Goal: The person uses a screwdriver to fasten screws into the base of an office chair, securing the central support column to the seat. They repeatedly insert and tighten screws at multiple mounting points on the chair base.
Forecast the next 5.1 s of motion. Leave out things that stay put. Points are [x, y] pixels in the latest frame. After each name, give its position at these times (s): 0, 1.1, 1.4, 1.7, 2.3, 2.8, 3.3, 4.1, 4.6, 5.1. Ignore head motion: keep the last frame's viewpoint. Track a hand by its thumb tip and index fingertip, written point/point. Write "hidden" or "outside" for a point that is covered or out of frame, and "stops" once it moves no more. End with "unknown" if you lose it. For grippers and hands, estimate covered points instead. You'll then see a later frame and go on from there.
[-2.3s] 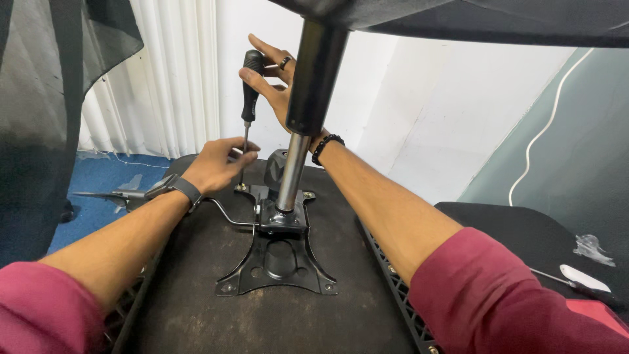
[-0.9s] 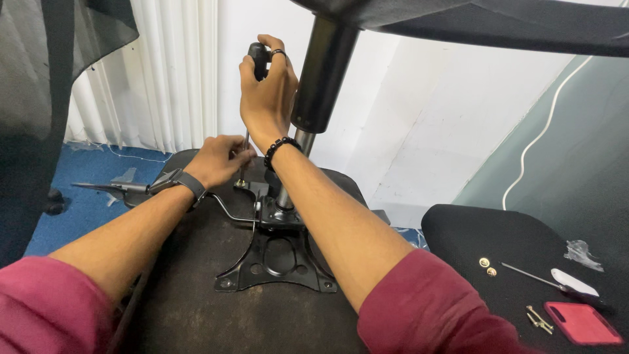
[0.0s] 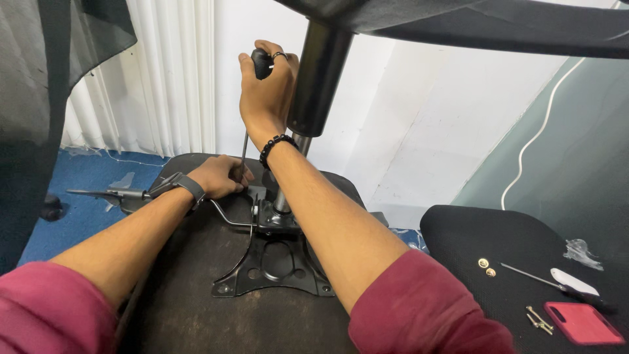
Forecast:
right hand: [248, 60]/[258, 49] [248, 54]/[254, 42] [246, 55]/[255, 47] [250, 54]/[252, 39] [245, 58]/[251, 43] [238, 57]/[246, 44] [236, 64]/[245, 45] [244, 62]/[247, 42] [231, 58]/[240, 42] [230, 54]/[239, 43]

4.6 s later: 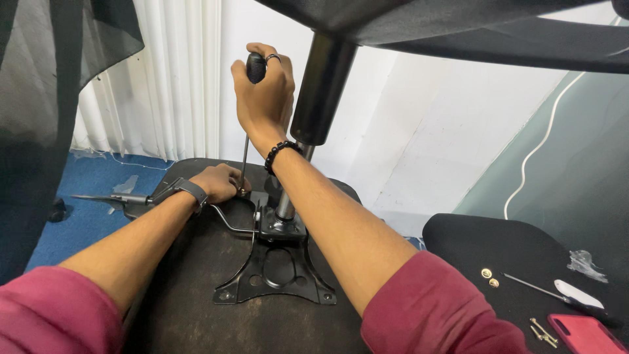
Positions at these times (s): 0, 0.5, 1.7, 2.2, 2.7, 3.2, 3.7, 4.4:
right hand: [240, 65]/[249, 51] [239, 62]/[248, 51] [252, 67]/[254, 47] [253, 63]/[254, 48] [238, 70]/[247, 52] [239, 69]/[248, 51] [248, 67]/[255, 44] [231, 66]/[242, 47]

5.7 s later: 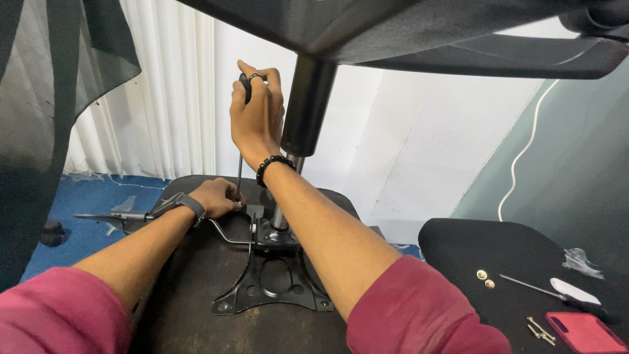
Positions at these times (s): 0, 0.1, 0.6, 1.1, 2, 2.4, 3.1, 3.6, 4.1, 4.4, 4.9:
large black-handled screwdriver: [242, 141] [243, 140] [246, 142] [246, 143] [275, 201] [297, 249] [356, 307] [381, 314] [434, 313] [502, 319] outside
short brass screw with washer: [238, 204] [238, 204] [241, 208] [240, 207] [236, 188] [236, 214] [281, 255] [313, 242] [373, 225] [422, 215] [475, 253]
left hand: [239, 207]/[239, 204] [239, 207]/[242, 202] [240, 210]/[233, 205] [244, 208]/[234, 203] [233, 191]/[229, 184] [236, 214]/[236, 202] [291, 268]/[282, 252] [303, 245]/[305, 226] [360, 226]/[359, 211] [408, 220]/[405, 201] [466, 251]/[467, 235]
right hand: [241, 86]/[243, 68] [246, 87]/[246, 70] [249, 85]/[251, 73] [246, 82]/[250, 69] [217, 114]/[210, 116] [234, 214]/[246, 215] [289, 254]/[292, 263] [324, 247]/[319, 253] [387, 223]/[380, 234] [438, 216]/[432, 223] [489, 253]/[482, 257]

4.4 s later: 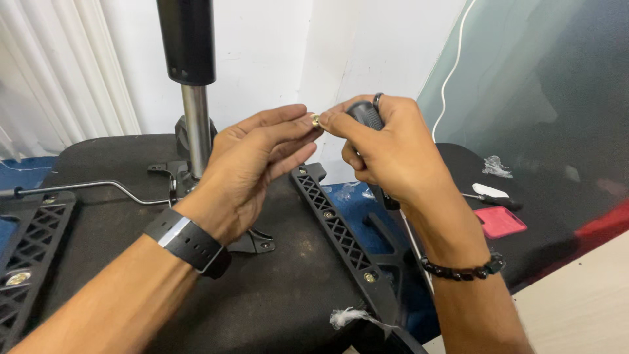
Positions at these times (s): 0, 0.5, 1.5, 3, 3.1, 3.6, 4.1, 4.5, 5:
large black-handled screwdriver: [394, 205] [439, 233] [452, 197] [231, 76] [230, 76] [224, 75] stops
short brass screw with washer: [316, 120] [381, 155] [424, 192] hidden hidden hidden hidden hidden hidden
left hand: [301, 127]/[303, 112] [365, 152]/[370, 140] [349, 205]/[350, 197] [277, 213]/[246, 228] stops
right hand: [328, 115]/[327, 128] [388, 151]/[384, 159] [427, 188]/[432, 192] [222, 30]/[230, 12] [219, 30]/[228, 11] [207, 28]/[218, 5] [199, 27]/outside [195, 25]/outside [205, 28]/outside

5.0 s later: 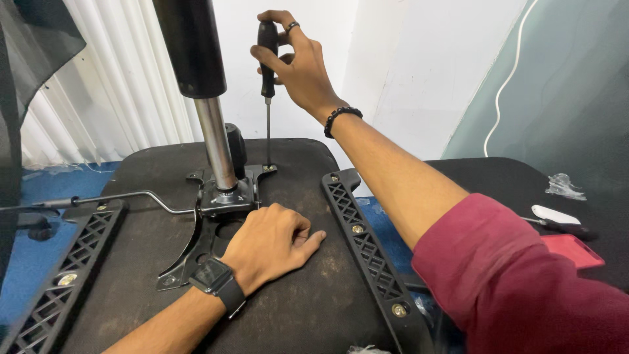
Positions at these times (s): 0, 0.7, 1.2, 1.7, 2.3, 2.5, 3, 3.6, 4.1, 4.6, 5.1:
large black-handled screwdriver: [268, 94] [264, 107] [264, 97] [265, 102] [269, 102] [269, 102] [266, 94] [269, 96] [264, 98] [258, 98] [256, 101]
left hand: [320, 236]/[285, 250] [323, 231]/[284, 245] [325, 219]/[299, 238] [270, 199]/[229, 189] [268, 200]/[230, 187] [267, 200]/[229, 189] [267, 194]/[230, 186] [269, 196]/[231, 184] [267, 196]/[228, 184] [263, 194]/[223, 178] [263, 193]/[224, 174]
right hand: [255, 51]/[259, 21] [242, 65]/[244, 39] [239, 50]/[241, 16] [242, 63]/[250, 32] [248, 51]/[255, 35] [254, 48]/[257, 41] [249, 46]/[247, 31] [257, 38]/[252, 34] [248, 45]/[244, 31] [233, 48]/[232, 31] [223, 52]/[226, 36]

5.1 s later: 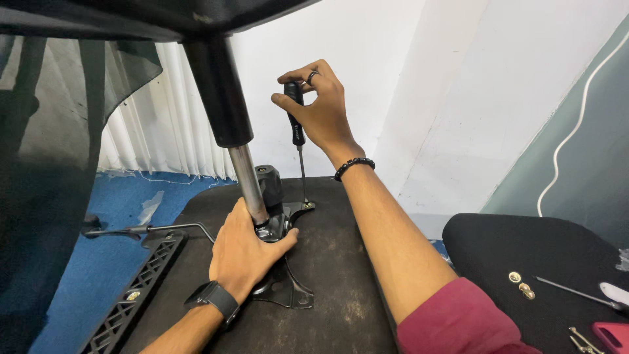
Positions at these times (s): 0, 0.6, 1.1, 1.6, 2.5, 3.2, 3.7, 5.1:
left hand: [294, 232]/[260, 209] [292, 234]/[255, 214] [292, 235]/[256, 216] [294, 234]/[254, 219] [294, 235]/[256, 219] [295, 237]/[257, 220] [295, 236]/[257, 220] [294, 239]/[255, 225]
right hand: [275, 97]/[279, 83] [289, 91]/[295, 81] [289, 93]/[298, 84] [289, 94]/[297, 83] [302, 89]/[296, 78] [288, 96]/[292, 82] [286, 96]/[291, 87] [308, 90]/[301, 80]

